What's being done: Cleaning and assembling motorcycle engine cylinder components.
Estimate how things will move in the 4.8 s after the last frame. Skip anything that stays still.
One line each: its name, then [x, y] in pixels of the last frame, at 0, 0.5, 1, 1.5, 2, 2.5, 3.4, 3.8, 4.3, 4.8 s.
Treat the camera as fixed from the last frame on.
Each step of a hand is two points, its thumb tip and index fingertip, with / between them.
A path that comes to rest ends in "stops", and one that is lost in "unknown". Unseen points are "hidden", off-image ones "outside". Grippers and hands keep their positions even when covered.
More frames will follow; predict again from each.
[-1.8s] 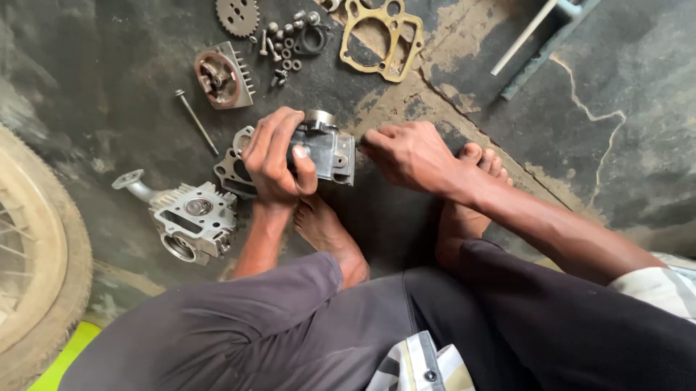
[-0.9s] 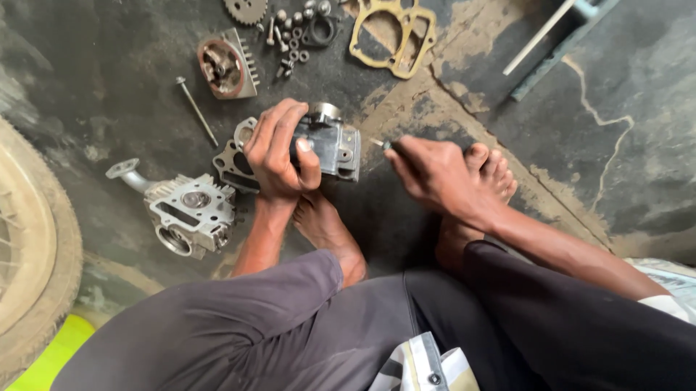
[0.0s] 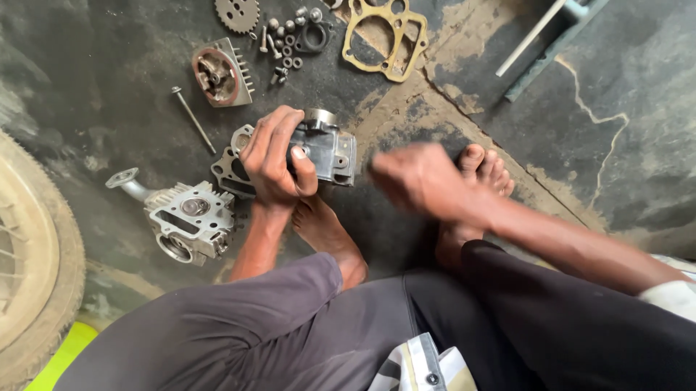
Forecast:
small green-handled screwdriver: [372, 166] [373, 167] [375, 138] [380, 136] [368, 140] [375, 136] [377, 138] [378, 172] [387, 151] [376, 175]
right hand: [389, 183]/[387, 172] [384, 185]/[387, 174] [366, 147]/[390, 149] [371, 145]/[397, 148] [364, 138]/[387, 149] [366, 141]/[390, 146] [369, 147]/[394, 146] [374, 181]/[395, 180] [384, 161]/[410, 161] [371, 186]/[395, 183]

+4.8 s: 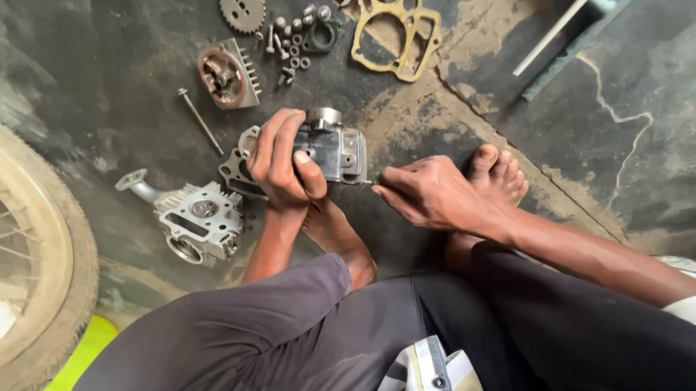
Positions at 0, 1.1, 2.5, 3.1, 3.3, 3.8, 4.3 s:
small green-handled screwdriver: [384, 182] [377, 150] [379, 155] [378, 137] [377, 146] [369, 176] [370, 180]
right hand: [379, 193]/[403, 190] [368, 162]/[395, 163] [371, 171]/[390, 161] [369, 148]/[370, 133] [371, 158]/[371, 146] [371, 191]/[371, 173] [370, 191]/[384, 185]

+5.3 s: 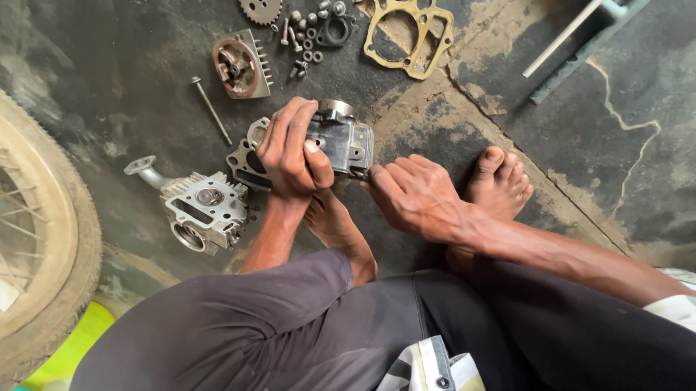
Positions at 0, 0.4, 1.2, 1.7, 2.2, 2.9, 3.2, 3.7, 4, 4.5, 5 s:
small green-handled screwdriver: [370, 174] [381, 175] [375, 174] [371, 173] [378, 177] [370, 175] [366, 171] [372, 173] [374, 171] [370, 173] [402, 164]
right hand: [365, 188]/[378, 178] [378, 180]/[381, 166] [369, 181]/[373, 166] [391, 187]/[385, 171] [388, 193]/[397, 179] [372, 188]/[386, 178] [363, 181]/[371, 167] [371, 184]/[393, 182] [368, 181]/[394, 183] [368, 170]/[381, 192] [384, 166]/[403, 168]

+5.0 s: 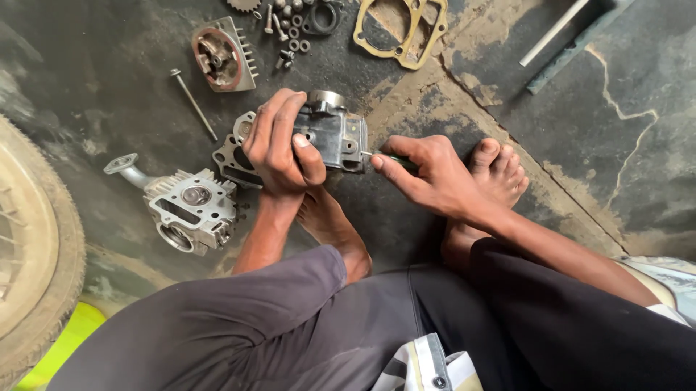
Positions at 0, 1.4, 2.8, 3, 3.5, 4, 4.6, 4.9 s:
small green-handled screwdriver: [394, 160] [378, 157] [371, 135] [372, 140] [373, 108] [378, 125] [384, 137] [381, 150]
right hand: [376, 162]/[395, 164] [368, 163]/[395, 164] [362, 144]/[384, 145] [371, 154]/[389, 146] [372, 120]/[390, 122] [378, 136]/[392, 137] [381, 150]/[397, 147] [378, 162]/[402, 158]

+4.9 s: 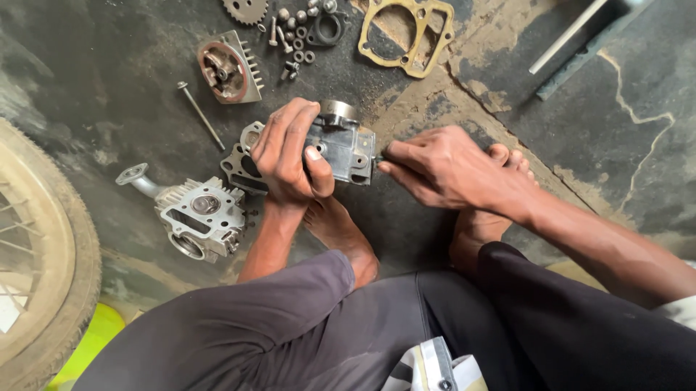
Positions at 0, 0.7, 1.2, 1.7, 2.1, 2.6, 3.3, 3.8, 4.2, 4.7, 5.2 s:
small green-handled screwdriver: [387, 159] [385, 140] [383, 152] [385, 166] [397, 157] [399, 136] [380, 127] [381, 138] [383, 124] [386, 138] [378, 137]
right hand: [384, 171]/[409, 166] [383, 151]/[397, 148] [381, 163]/[405, 160] [385, 176]/[407, 167] [390, 159]/[398, 164] [391, 142]/[402, 141] [378, 138]/[385, 125] [385, 149]/[389, 133] [386, 136]/[383, 115] [413, 150]/[387, 126] [405, 150]/[377, 123]

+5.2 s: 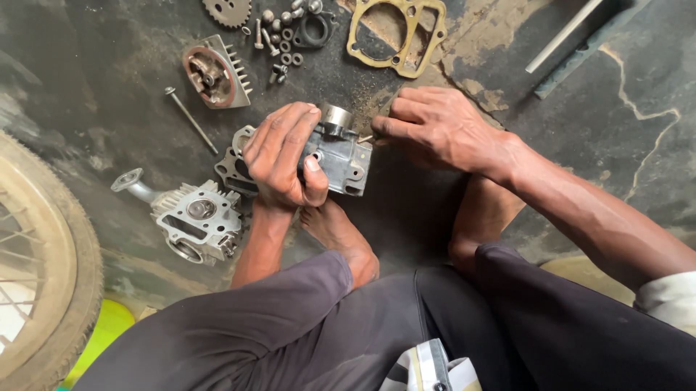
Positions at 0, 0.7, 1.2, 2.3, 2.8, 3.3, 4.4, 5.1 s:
small green-handled screwdriver: [377, 136] [397, 93] [377, 141] [375, 129] [373, 138] [383, 92] [393, 150] [373, 169]
right hand: [405, 148]/[376, 121] [429, 105]/[405, 89] [375, 149]/[395, 147] [380, 139]/[377, 117] [383, 147]/[386, 133] [392, 104]/[381, 86] [399, 163]/[388, 135] [382, 182]/[381, 169]

